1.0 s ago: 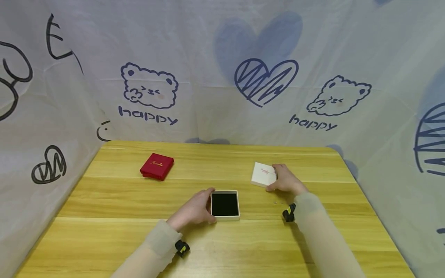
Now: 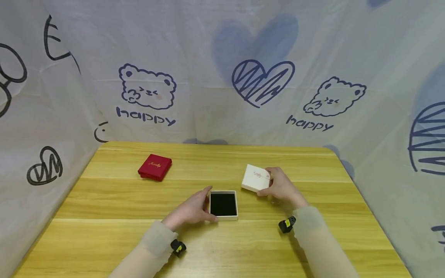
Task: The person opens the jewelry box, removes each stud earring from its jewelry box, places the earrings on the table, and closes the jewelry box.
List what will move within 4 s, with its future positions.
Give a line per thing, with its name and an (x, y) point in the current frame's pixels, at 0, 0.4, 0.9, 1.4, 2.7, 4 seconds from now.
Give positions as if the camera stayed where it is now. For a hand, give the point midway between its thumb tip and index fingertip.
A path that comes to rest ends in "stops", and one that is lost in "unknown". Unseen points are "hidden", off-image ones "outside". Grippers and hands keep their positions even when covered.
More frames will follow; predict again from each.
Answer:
white jewelry box lid: (255, 178) (249, 180) (236, 186) (226, 192) (224, 201) (223, 204)
right hand: (258, 178) (252, 180) (240, 185) (231, 190) (228, 198) (226, 200)

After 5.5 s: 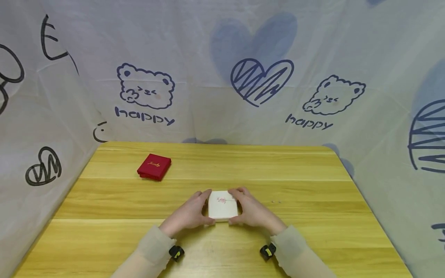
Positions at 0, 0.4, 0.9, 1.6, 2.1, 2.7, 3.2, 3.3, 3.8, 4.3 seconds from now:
white jewelry box lid: (222, 205) (223, 205) (225, 203) (244, 188) (255, 183) (264, 182) (270, 181) stops
left hand: (212, 201) (213, 204) (215, 202) (233, 190) (242, 188) (252, 189) (259, 192) stops
right hand: (226, 201) (227, 201) (230, 197) (248, 184) (258, 180) (267, 177) (274, 177) (275, 177) stops

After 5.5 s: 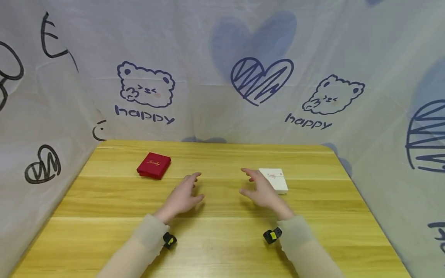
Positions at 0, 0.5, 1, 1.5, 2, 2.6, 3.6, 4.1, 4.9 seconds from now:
red jewelry box lid: (154, 164) (154, 164) (155, 164) (154, 166) (153, 166) (160, 175) (181, 180) (197, 182) (217, 197)
red jewelry box base: (151, 175) hidden hidden hidden hidden (160, 188) (180, 194) (196, 196) (217, 212)
left hand: (202, 181) (171, 171) (152, 160) (147, 160) (150, 162) (160, 168) (176, 178) (190, 180) (209, 193)
right hand: (238, 177) (216, 180) (203, 179) (195, 179) (190, 179) (183, 181) (190, 178) (204, 180) (224, 193)

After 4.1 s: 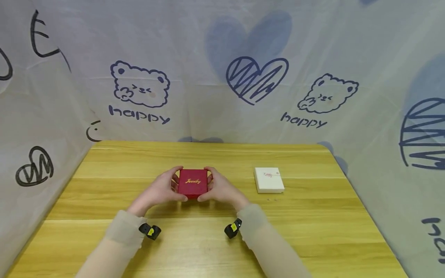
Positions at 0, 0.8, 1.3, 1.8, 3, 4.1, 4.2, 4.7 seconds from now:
red jewelry box lid: (193, 182) (214, 197) (218, 203) stops
red jewelry box base: (193, 196) (214, 212) (218, 218) stops
left hand: (186, 180) (205, 193) (209, 200) stops
right hand: (201, 180) (221, 192) (225, 199) (224, 201) (222, 202) stops

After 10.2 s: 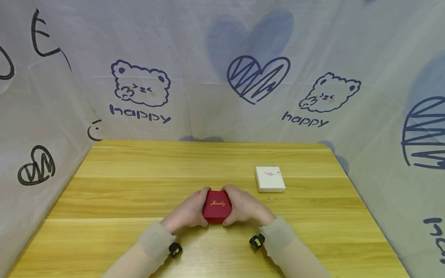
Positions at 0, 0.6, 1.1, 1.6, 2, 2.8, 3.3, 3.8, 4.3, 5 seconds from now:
red jewelry box lid: (218, 205) (219, 204) (223, 203) (226, 196) (227, 179) (221, 173) stops
red jewelry box base: (216, 222) (216, 221) (217, 219) (218, 213) (219, 209) stops
right hand: (220, 205) (220, 202) (225, 200) (228, 193) (228, 179) (224, 172) (223, 174) (223, 174) (227, 175) (225, 196)

